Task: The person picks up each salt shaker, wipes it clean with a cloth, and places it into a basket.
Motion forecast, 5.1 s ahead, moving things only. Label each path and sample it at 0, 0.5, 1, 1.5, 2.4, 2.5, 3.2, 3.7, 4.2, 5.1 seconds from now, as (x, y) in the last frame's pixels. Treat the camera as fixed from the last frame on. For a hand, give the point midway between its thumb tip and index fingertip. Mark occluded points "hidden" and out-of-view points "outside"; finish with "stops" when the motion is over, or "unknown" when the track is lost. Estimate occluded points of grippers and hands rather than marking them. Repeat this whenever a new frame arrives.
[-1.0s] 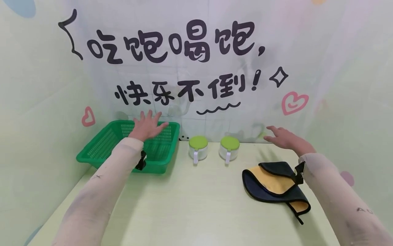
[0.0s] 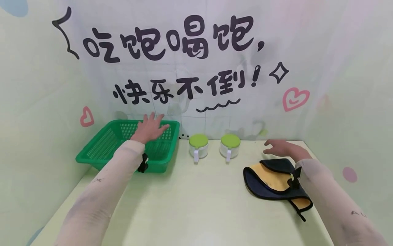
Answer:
navy and yellow cloth: (276, 182) (276, 182) (276, 182) (274, 181) (276, 183) (275, 183) (275, 178) (276, 172) (275, 166) (264, 162)
left hand: (161, 119) (171, 123) (187, 134) (206, 145) (222, 152) (223, 152) (223, 156) (224, 157) (222, 154) (220, 151)
right hand: (259, 149) (258, 159) (272, 161) (279, 166) (279, 166) (279, 164) (274, 155) (274, 147) (278, 146) (260, 137)

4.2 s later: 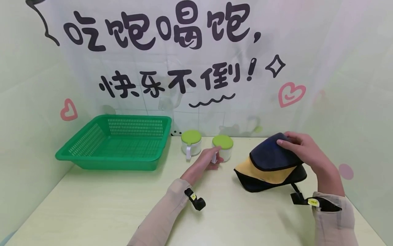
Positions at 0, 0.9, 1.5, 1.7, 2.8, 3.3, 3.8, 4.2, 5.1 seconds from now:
clear salt jar with green lid and handle: (222, 148) (222, 146) (227, 136) (231, 134) (231, 134) (230, 133) (229, 133) (228, 133) (226, 133)
navy and yellow cloth: (271, 165) (260, 161) (251, 169) (250, 171) (246, 173) (248, 176) (246, 172) (247, 178) (245, 176)
left hand: (215, 152) (213, 148) (219, 143) (222, 142) (223, 141) (219, 138) (219, 139) (217, 138) (217, 137)
right hand: (274, 144) (256, 134) (237, 142) (233, 144) (231, 148) (230, 152) (231, 147) (229, 153) (228, 152)

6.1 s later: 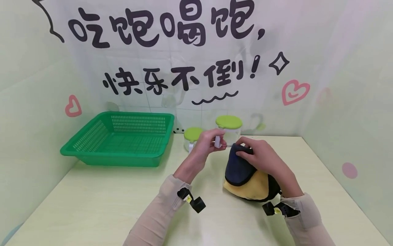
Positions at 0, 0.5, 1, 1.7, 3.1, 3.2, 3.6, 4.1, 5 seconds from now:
navy and yellow cloth: (249, 175) (247, 166) (249, 175) (251, 176) (250, 173) (251, 175) stops
left hand: (218, 136) (219, 138) (217, 134) (217, 137) (210, 136) (211, 136) (210, 136) stops
right hand: (231, 149) (234, 141) (230, 151) (230, 152) (231, 149) (230, 152) stops

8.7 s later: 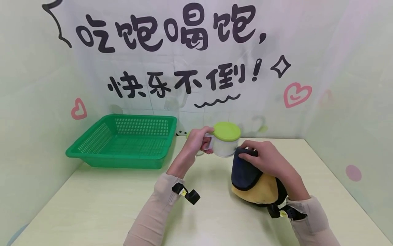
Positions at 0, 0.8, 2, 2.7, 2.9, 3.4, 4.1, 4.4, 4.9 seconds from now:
navy and yellow cloth: (255, 178) (254, 179) (256, 174) (257, 178) (255, 174) (257, 177) (257, 172) (259, 179) (257, 170)
right hand: (233, 153) (233, 155) (237, 149) (236, 153) (238, 149) (237, 152) (239, 146) (237, 154) (242, 145)

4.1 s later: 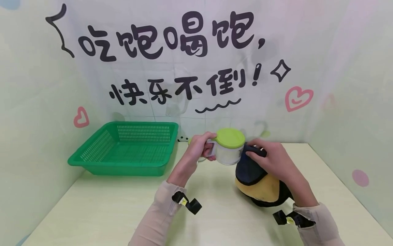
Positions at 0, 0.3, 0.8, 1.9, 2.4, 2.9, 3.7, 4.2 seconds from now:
clear salt jar with green lid and handle: (229, 147) (229, 147) (230, 148) (231, 148) (231, 149) (232, 150) (234, 154) (235, 154)

